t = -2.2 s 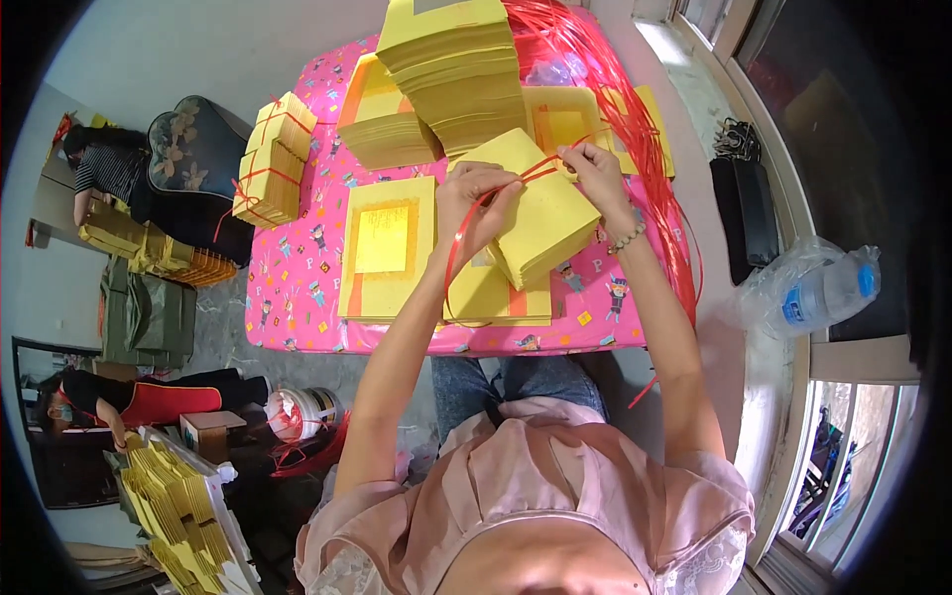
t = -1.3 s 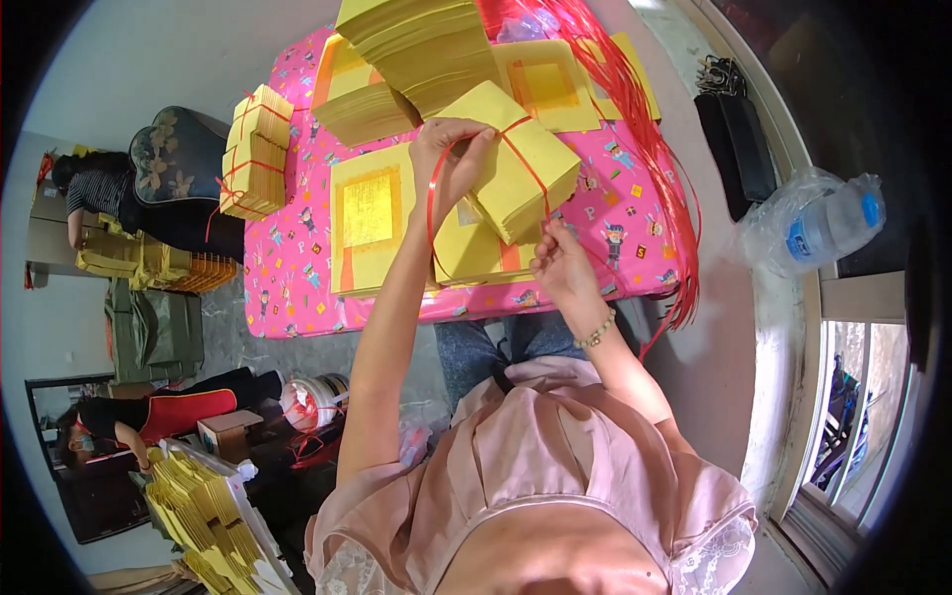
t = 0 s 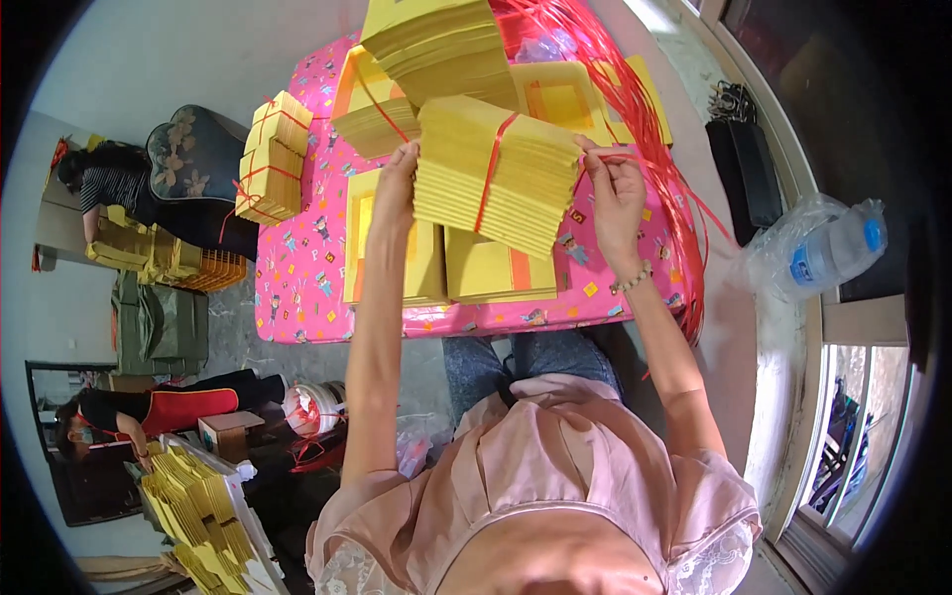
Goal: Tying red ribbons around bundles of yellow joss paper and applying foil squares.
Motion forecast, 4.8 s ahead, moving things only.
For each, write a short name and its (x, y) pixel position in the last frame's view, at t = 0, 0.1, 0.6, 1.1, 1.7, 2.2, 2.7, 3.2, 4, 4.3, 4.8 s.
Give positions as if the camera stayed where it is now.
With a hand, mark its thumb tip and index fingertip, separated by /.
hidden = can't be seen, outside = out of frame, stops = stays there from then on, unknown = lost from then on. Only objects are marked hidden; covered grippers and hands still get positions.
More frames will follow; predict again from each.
bundle of folded yellow joss paper: (495, 176) (490, 177) (493, 193) (489, 202) (487, 201) (488, 205) (489, 206) (486, 207) (485, 198) (487, 199) (492, 206)
red ribbon: (495, 149) (484, 156) (496, 177) (476, 168) (459, 151) (461, 155) (466, 158) (459, 150) (489, 172) (492, 175) (494, 178)
left hand: (413, 142)/(425, 141) (415, 155)/(428, 153) (410, 174)/(423, 172) (424, 164)/(424, 144) (452, 164)/(449, 151) (454, 160)/(461, 147) (448, 164)/(457, 156) (448, 159)/(451, 148) (436, 179)/(441, 172) (437, 164)/(444, 163) (469, 147)/(471, 152)
right hand: (591, 157)/(587, 151) (579, 151)/(574, 144) (563, 164)/(562, 163) (466, 167)/(473, 162) (461, 157)/(464, 158) (464, 156)/(464, 160) (460, 148)/(463, 162) (466, 157)/(468, 145) (520, 174)/(533, 166) (528, 175)/(541, 172) (532, 177)/(546, 175)

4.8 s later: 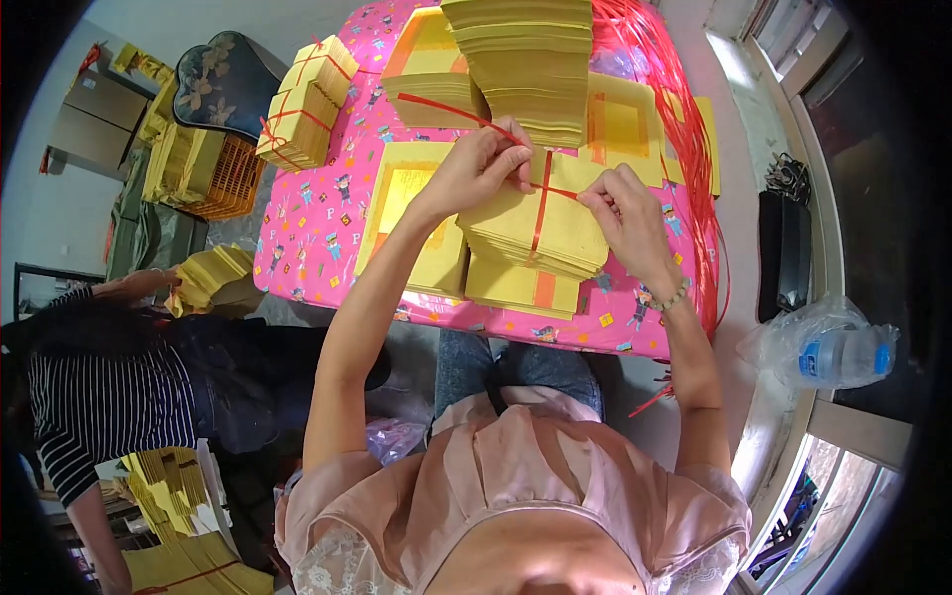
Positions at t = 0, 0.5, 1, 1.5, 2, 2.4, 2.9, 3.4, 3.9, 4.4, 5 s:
bundle of folded yellow joss paper: (535, 216) (531, 220) (533, 218) (527, 220) (533, 218) (537, 214) (537, 207) (532, 202) (553, 190) (661, 258) (651, 257)
red ribbon: (544, 187) (539, 185) (543, 171) (538, 179) (540, 174) (541, 165) (542, 171) (537, 178) (546, 162) (633, 250) (663, 249)
left hand: (528, 148)/(528, 154) (547, 155)/(545, 165) (552, 168)/(542, 173) (542, 182)/(544, 177) (532, 168)/(534, 162) (532, 166)/(536, 155) (509, 177)/(504, 169) (472, 169)/(471, 136) (444, 159)/(497, 154) (570, 216)/(624, 216) (622, 246)/(587, 216)
right hand: (584, 197)/(598, 199) (560, 169)/(577, 158) (544, 141)/(558, 138) (546, 191)/(558, 182) (554, 180)/(557, 175) (553, 162)/(544, 158) (562, 168)/(573, 166) (618, 160)/(624, 140) (648, 173)/(633, 151) (723, 228)/(723, 225) (699, 252)/(700, 235)

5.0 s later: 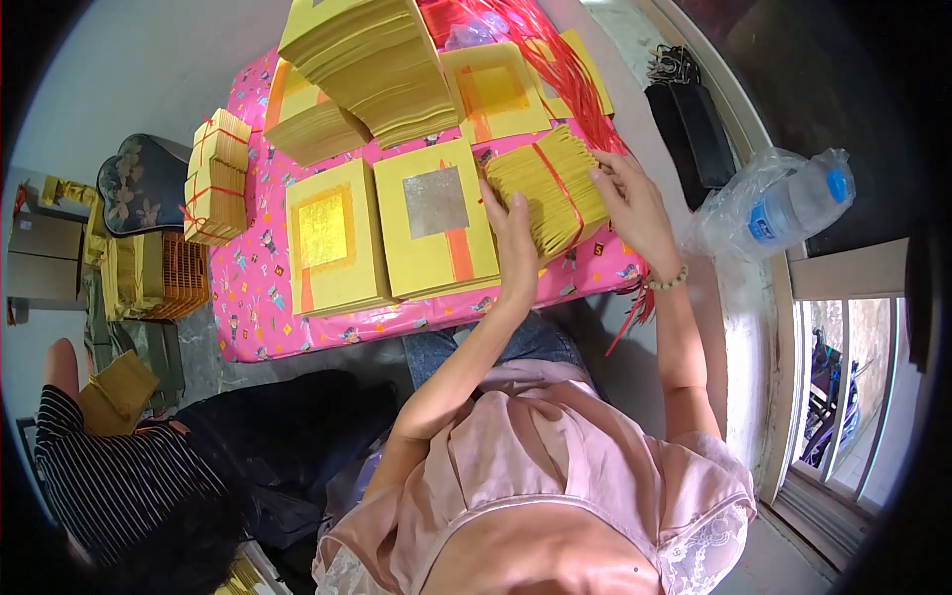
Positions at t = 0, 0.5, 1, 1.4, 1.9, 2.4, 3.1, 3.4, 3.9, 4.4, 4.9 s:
bundle of folded yellow joss paper: (550, 193) (554, 195) (555, 196) (560, 199) (562, 204) (562, 194) (574, 183) (571, 158) (299, 228) (246, 306) (248, 314)
red ribbon: (559, 181) (558, 183) (558, 186) (564, 188) (570, 196) (567, 184) (589, 183) (624, 160) (314, 243) (232, 299) (230, 310)
left hand: (514, 194)/(480, 182) (533, 171)/(477, 152) (537, 183)/(486, 153) (546, 183)/(498, 149) (542, 180)/(508, 136) (567, 209)/(485, 164) (576, 258)/(496, 166) (575, 238)/(487, 126) (278, 270)/(225, 226) (218, 307)/(230, 296) (227, 370)/(242, 371)
right hand: (597, 170)/(595, 154) (567, 159)/(575, 127) (571, 169)/(570, 136) (574, 172)/(573, 139) (558, 165)/(556, 124) (584, 167)/(590, 129) (606, 232)/(599, 198) (601, 209)/(611, 185) (341, 240)/(344, 222) (435, 232)/(426, 217) (501, 241)/(492, 233)

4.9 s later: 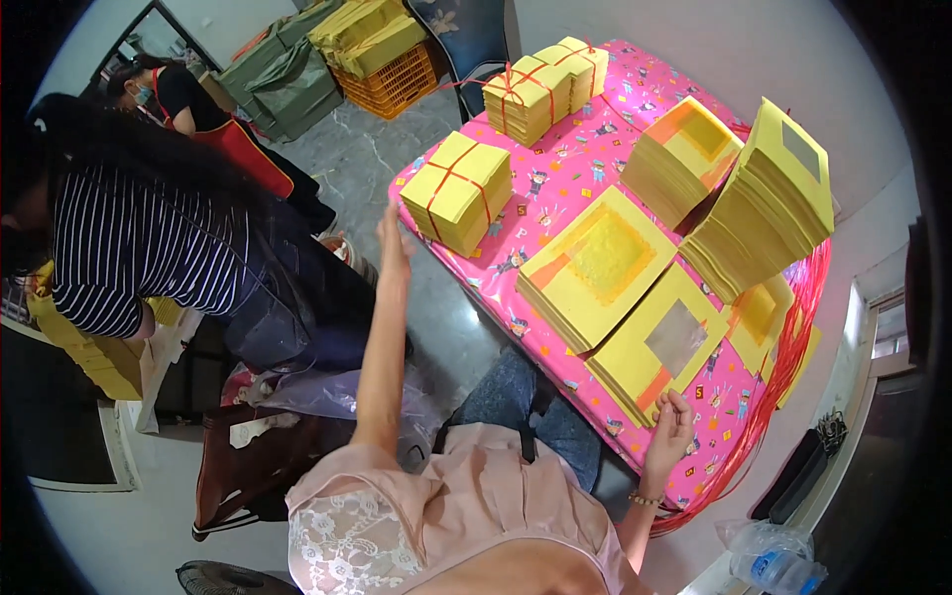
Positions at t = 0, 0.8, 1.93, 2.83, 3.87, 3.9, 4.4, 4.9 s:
bundle of folded yellow joss paper: (457, 192) (467, 136) (487, 132) stops
red ribbon: (449, 171) (463, 115) (500, 125) stops
yellow joss paper sheets with silver foil: (660, 342) (660, 342) (665, 343) (662, 343) (682, 312) stops
left hand: (392, 201)/(389, 211) (448, 139)/(458, 158) (621, 389)/(638, 371) (624, 386)/(628, 376) (666, 377)/(699, 345) (668, 376)/(700, 344) (673, 367)/(700, 334) (672, 365)/(697, 334)
right hand: (669, 405)/(669, 394) (673, 424)/(672, 415) (644, 416)/(656, 405) (652, 408)/(654, 406) (720, 315)/(722, 322) (720, 313)/(722, 320) (697, 289)/(696, 284) (693, 291)/(693, 284)

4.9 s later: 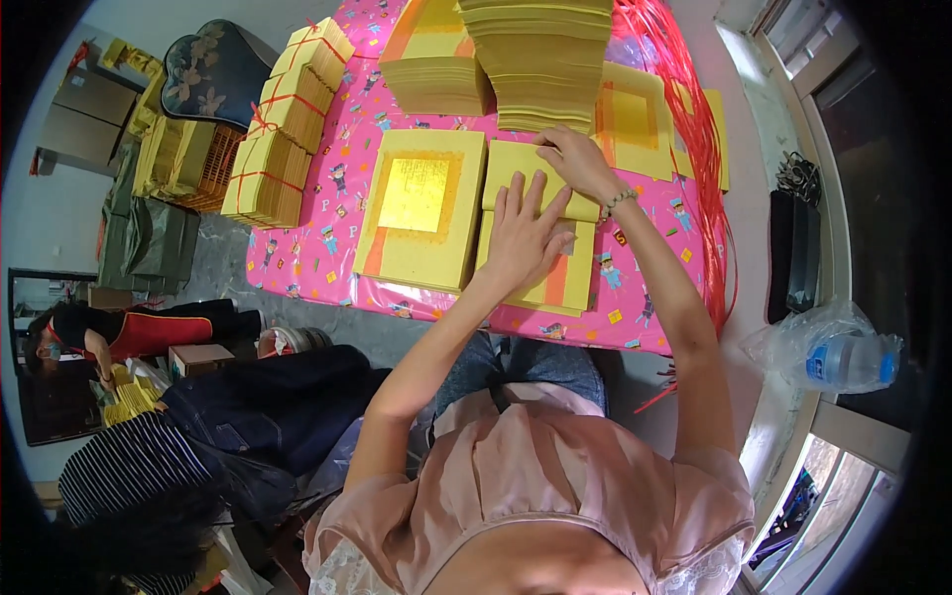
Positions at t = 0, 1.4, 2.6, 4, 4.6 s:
yellow joss paper sheets with silver foil: (541, 178) (547, 182) (582, 182) (650, 253) (650, 253)
yellow joss paper sheets with silver foil: hidden (550, 269) (550, 269) (543, 232) (542, 234)
left hand: (568, 235)/(568, 189) (552, 248)/(533, 193) (548, 202)/(560, 184) (528, 299)/(535, 276) (532, 292)/(533, 283)
right hand: (540, 152)/(538, 145) (558, 269)/(559, 215) (608, 181)/(608, 172) (576, 304)/(577, 285) (575, 291)/(577, 286)

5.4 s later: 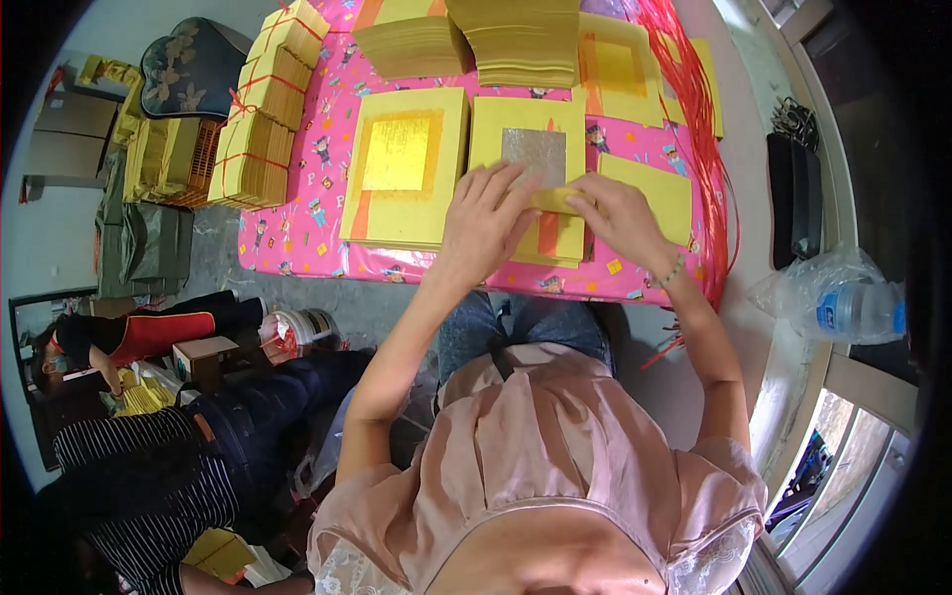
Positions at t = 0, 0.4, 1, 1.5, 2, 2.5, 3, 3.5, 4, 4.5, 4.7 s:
yellow joss paper sheets with silver foil: (528, 158) (526, 129) (525, 128) (527, 128) (528, 129) (526, 128) (526, 132) (526, 130) (530, 118) (569, 123) (632, 155)
left hand: (536, 209)/(539, 176) (555, 202)/(550, 147) (554, 190)/(550, 141) (552, 193)/(544, 144) (558, 203)/(546, 154) (551, 207)/(543, 155) (539, 207)/(523, 150) (532, 193)/(512, 144) (526, 167)/(488, 145) (527, 143)/(509, 127) (591, 166)/(578, 145)
right hand: (570, 204)/(576, 195) (561, 108)/(565, 101) (527, 103)/(528, 100) (527, 105)/(526, 103) (533, 111)/(529, 100) (563, 209)/(553, 166) (558, 216)/(555, 166) (558, 189)/(554, 156) (565, 153)/(567, 141) (617, 157)/(634, 129) (667, 186)/(676, 164)

